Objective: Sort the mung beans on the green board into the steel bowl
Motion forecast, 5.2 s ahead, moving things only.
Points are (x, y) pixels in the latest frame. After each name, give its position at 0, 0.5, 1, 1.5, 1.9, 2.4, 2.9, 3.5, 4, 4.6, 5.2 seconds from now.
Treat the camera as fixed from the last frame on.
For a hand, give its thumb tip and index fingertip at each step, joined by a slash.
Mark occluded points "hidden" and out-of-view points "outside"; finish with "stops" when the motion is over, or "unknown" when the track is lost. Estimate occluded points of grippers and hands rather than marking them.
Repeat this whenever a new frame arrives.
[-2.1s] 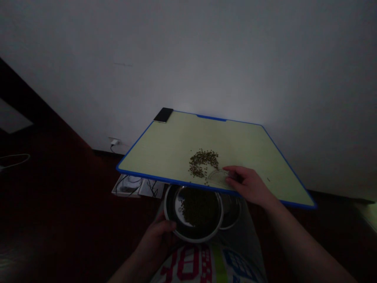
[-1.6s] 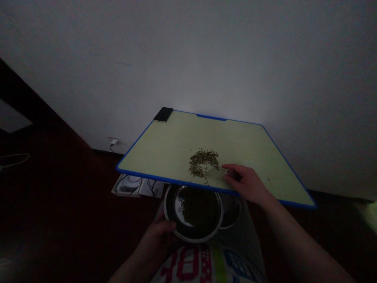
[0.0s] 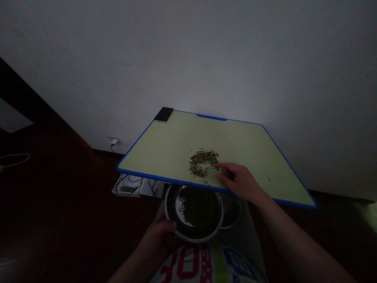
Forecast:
clear plastic protractor: (214, 173) (210, 170) (209, 172) (208, 171) (204, 171) (208, 173) (202, 176) (213, 179) (219, 178) (228, 175) (228, 172)
right hand: (221, 175)/(215, 167) (218, 173)/(212, 165) (218, 175)/(212, 167) (217, 175)/(209, 167) (212, 173)/(204, 166) (216, 176)/(210, 167) (210, 178)/(202, 168) (222, 181)/(216, 173) (228, 181)/(224, 173) (236, 179)/(233, 170) (235, 175)/(232, 167)

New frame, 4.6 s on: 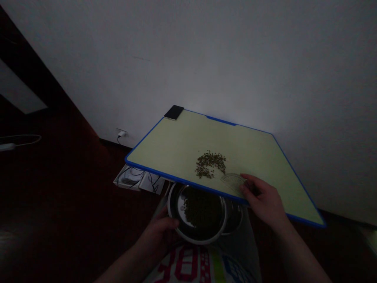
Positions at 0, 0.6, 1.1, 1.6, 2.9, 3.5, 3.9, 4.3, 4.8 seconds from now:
steel bowl of mung beans: (197, 211) (198, 213) (196, 211) (200, 215) (200, 219) stops
clear plastic protractor: (234, 181) (234, 178) (229, 180) (229, 173) (223, 175) (224, 173) (221, 171) (223, 176) (227, 182)
left hand: (180, 225)/(182, 200) (181, 225)/(183, 199) (180, 222)/(183, 198) (182, 225)/(188, 199) (183, 233)/(190, 204) stops
right hand: (242, 186)/(240, 177) (241, 181)/(238, 173) (238, 184)/(232, 176) (236, 177)/(232, 169) (232, 179)/(226, 170) (232, 178)/(226, 169) (229, 176)/(222, 166) (232, 180)/(225, 171) (236, 185)/(229, 177)

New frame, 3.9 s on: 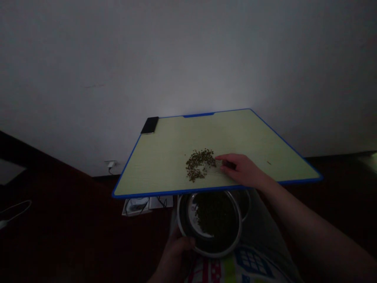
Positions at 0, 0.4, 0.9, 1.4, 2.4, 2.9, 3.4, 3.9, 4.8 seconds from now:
clear plastic protractor: (214, 165) (218, 170) (223, 174) (219, 172) (212, 175) (211, 181) (209, 176) (219, 168) (223, 165)
right hand: (223, 167)/(213, 160) (226, 170)/(218, 164) (232, 174)/(223, 168) (230, 173)/(222, 166) (221, 176)/(211, 169) (221, 181)/(211, 175) (217, 178)/(209, 170) (227, 170)/(221, 163) (229, 166)/(224, 160)

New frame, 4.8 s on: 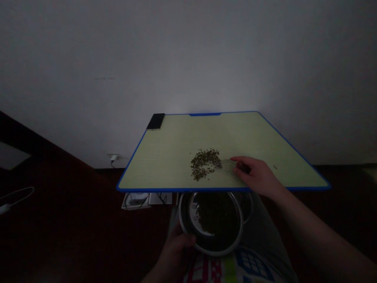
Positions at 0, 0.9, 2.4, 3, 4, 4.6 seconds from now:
clear plastic protractor: (228, 166) (227, 172) (231, 166) (231, 167) (220, 172) (225, 166)
right hand: (234, 168)/(229, 161) (236, 173)/(228, 166) (240, 168)/(235, 162) (240, 170)/(235, 164) (230, 173)/(222, 165) (231, 169)/(225, 162)

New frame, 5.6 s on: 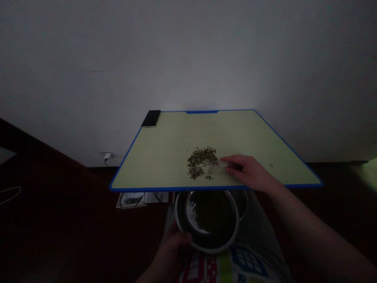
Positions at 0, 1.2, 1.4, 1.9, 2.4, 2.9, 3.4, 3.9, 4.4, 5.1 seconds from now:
right hand: (228, 168)/(219, 161) (234, 173)/(226, 165) (231, 171)/(224, 163) (234, 172)/(226, 164) (231, 172)/(223, 164) (231, 173)/(223, 165) (230, 174)/(221, 167) (229, 174)/(221, 165) (228, 172)/(221, 163) (226, 172)/(218, 163)

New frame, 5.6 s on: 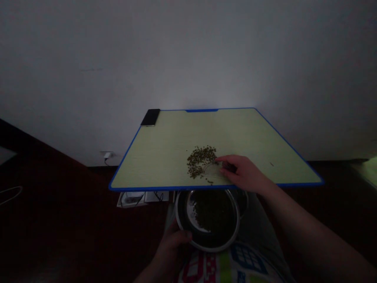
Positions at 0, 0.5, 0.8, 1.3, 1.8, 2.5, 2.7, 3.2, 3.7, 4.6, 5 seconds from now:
clear plastic protractor: (214, 167) (214, 170) (212, 169) (207, 178) (208, 178) (217, 171) (219, 169) (216, 170) (212, 171) (210, 174) (211, 177)
right hand: (223, 170)/(214, 162) (223, 171)/(215, 163) (222, 171)/(213, 163) (217, 175)/(207, 167) (217, 177)/(208, 170) (226, 172)/(219, 163) (227, 170)/(221, 162) (225, 171)/(218, 163) (220, 172)/(212, 164) (221, 174)/(211, 166) (221, 177)/(211, 170)

